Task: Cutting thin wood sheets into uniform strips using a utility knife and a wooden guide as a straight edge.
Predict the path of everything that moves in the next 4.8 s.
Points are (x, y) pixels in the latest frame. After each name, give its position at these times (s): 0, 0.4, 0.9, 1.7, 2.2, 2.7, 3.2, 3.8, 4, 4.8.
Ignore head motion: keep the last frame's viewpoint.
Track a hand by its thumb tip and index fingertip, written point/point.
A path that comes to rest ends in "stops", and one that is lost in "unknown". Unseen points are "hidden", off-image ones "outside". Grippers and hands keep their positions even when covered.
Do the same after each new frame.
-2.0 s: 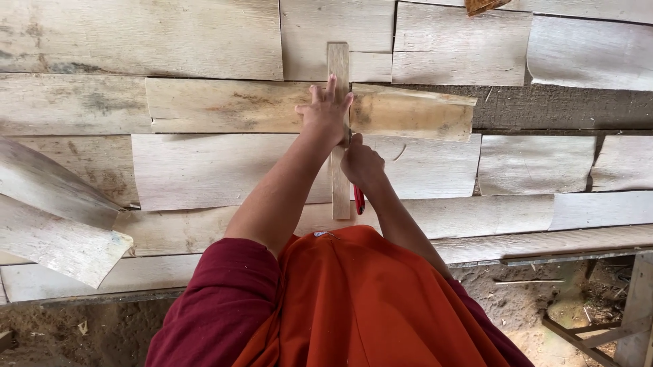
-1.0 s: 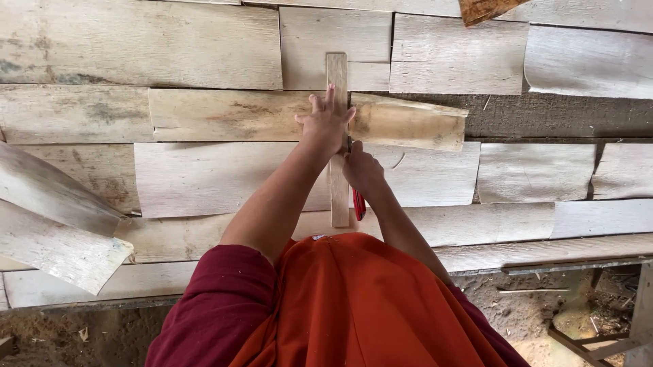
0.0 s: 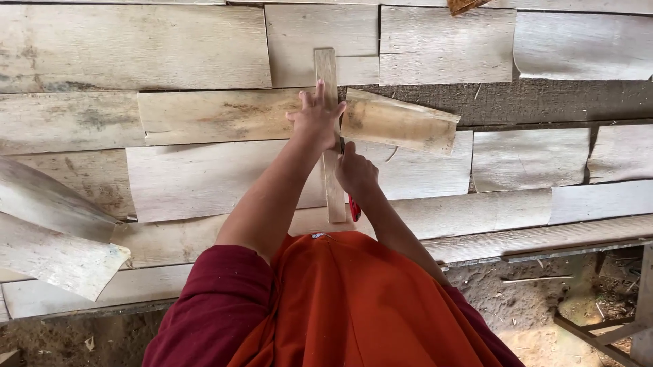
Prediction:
red utility knife: (350, 187) (350, 185) (352, 185) (380, 160) (383, 184) (394, 181) (347, 170) (369, 182) (351, 182) (340, 141)
narrow wooden guide stick: (331, 136) (331, 136) (331, 136) (331, 136) (331, 135) (332, 136) (333, 139) (348, 137) (317, 152) (305, 213)
short tan veneer piece: (399, 121) (400, 121) (400, 121) (400, 121) (401, 119) (410, 108) (407, 116) stops
left hand: (314, 130)/(342, 101) (316, 132)/(343, 101) (314, 132)/(342, 102) (318, 136)/(341, 98) (324, 142)/(343, 99) (323, 143)/(341, 98) (322, 139)/(336, 86) (276, 123)/(277, 62) (246, 123)/(242, 75) (264, 133)/(246, 107)
right hand: (344, 159)/(345, 157) (344, 158)/(347, 157) (343, 159)/(345, 157) (373, 152)/(373, 149) (384, 158)/(382, 157) (392, 151)/(391, 151) (324, 173)/(345, 152) (346, 179)/(365, 160) (337, 194)/(346, 172) (331, 145)/(337, 129)

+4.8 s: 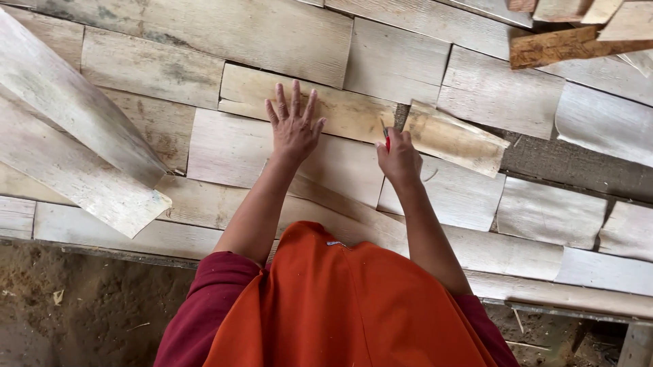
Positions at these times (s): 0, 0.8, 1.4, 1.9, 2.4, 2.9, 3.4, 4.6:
red utility knife: (389, 145) (390, 141) (429, 137) (421, 140) (439, 142) (445, 143) (443, 142) (429, 165)
left hand: (324, 119)/(314, 91) (328, 120)/(318, 91) (379, 139)/(382, 109) (400, 140)/(404, 114) (401, 144)/(406, 115) (401, 146)/(408, 121) (401, 147)/(410, 121) (395, 142)/(409, 121)
right hand: (380, 146)/(388, 134) (377, 142)/(390, 126) (426, 137)/(431, 134) (417, 141)/(421, 136) (437, 142)/(438, 142) (442, 143)/(443, 143) (440, 141)/(440, 140) (424, 163)/(423, 165)

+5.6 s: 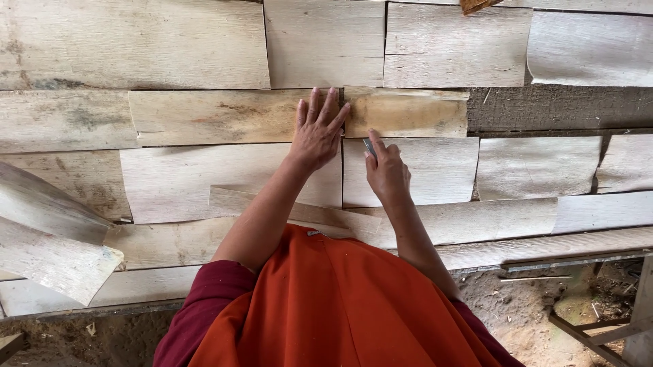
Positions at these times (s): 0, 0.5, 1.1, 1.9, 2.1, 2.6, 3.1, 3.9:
red utility knife: (375, 157) (376, 156) (389, 161) (387, 161) (388, 161) (385, 138) (387, 138) (407, 156)
right hand: (369, 154)/(371, 130) (371, 152)/(368, 130) (375, 151)/(368, 133) (373, 155)/(369, 132) (378, 161)/(375, 144) (369, 125)/(369, 106) (369, 124)/(368, 104) (395, 144)/(397, 128)

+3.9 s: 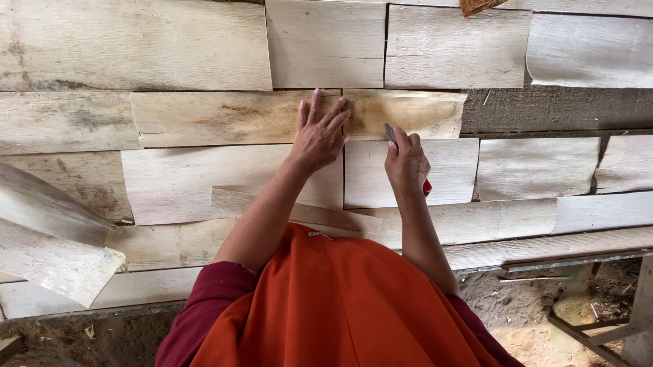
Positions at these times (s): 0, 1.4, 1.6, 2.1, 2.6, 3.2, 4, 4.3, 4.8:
red utility knife: (405, 157) (374, 101) (353, 108) (330, 114) (334, 112) (334, 109) (338, 113) (380, 102) (385, 107)
left hand: (345, 140)/(349, 111) (311, 107)/(311, 75) (281, 99)/(263, 64) (278, 101)/(262, 69) (279, 102)/(266, 70) (276, 108)/(265, 80) (277, 109)/(277, 85) (277, 108)/(277, 85) (276, 108)/(264, 74)
right hand: (393, 145)/(395, 129) (369, 97)/(367, 77) (336, 93)/(331, 77) (300, 100)/(296, 90) (308, 102)/(300, 95) (309, 98)/(299, 92) (311, 101)/(303, 91) (373, 94)/(372, 75) (378, 100)/(376, 81)

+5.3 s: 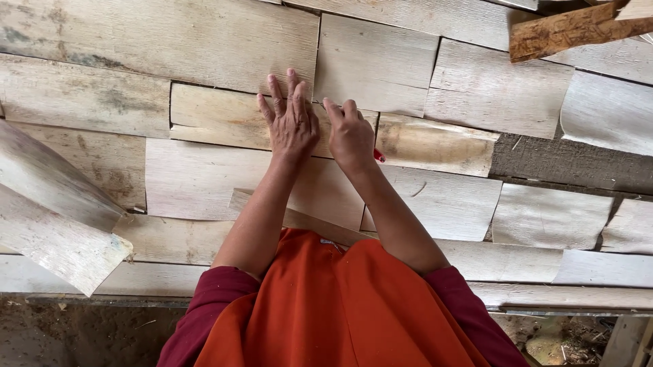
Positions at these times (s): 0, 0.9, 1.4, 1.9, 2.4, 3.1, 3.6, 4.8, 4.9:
red utility knife: (353, 134) (351, 131) (352, 132) (357, 128) (361, 127) (409, 133) (432, 144) (398, 179) (368, 192)
left hand: (308, 113)/(302, 83) (307, 107)/(301, 82) (308, 106)/(300, 81) (311, 112)/(308, 80) (312, 110)/(307, 81) (323, 112)/(314, 79) (358, 125)/(361, 95) (352, 172)/(354, 147) (341, 190)/(341, 166)
right hand: (336, 120)/(327, 99) (339, 118)/(327, 96) (335, 118)/(328, 98) (344, 119)/(340, 97) (351, 117)/(350, 97) (408, 143)/(409, 125) (431, 153)/(435, 135) (393, 182)/(393, 171) (367, 199)/(365, 189)

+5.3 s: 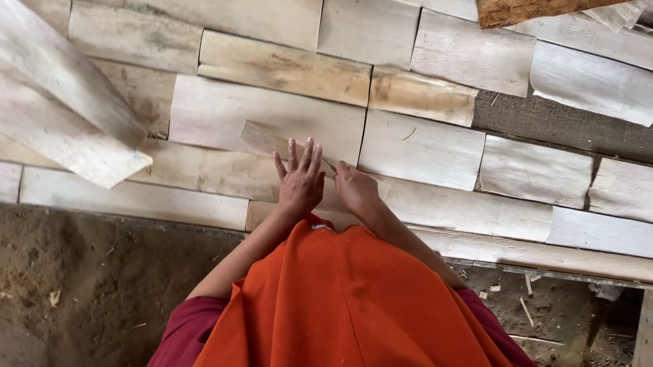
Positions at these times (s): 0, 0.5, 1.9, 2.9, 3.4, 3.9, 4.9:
red utility knife: (342, 175) (320, 195) (207, 169) (231, 161) (270, 235) (431, 284) (625, 311)
long pale veneer sheet with dark stain: (58, 66) (58, 66) (79, 105) (94, 126) (103, 160) (424, 203) (625, 276)
left hand: (322, 175)/(319, 147) (288, 196)/(287, 161) (186, 219)/(186, 215) (154, 195)/(134, 180) (123, 193)/(115, 184) (380, 264)/(374, 225) (552, 226)/(523, 230)
right hand: (336, 177)/(341, 173) (321, 200)/(324, 197) (196, 184)/(198, 160) (221, 177)/(224, 162) (247, 238)/(249, 223) (413, 274)/(419, 244) outside/(638, 298)

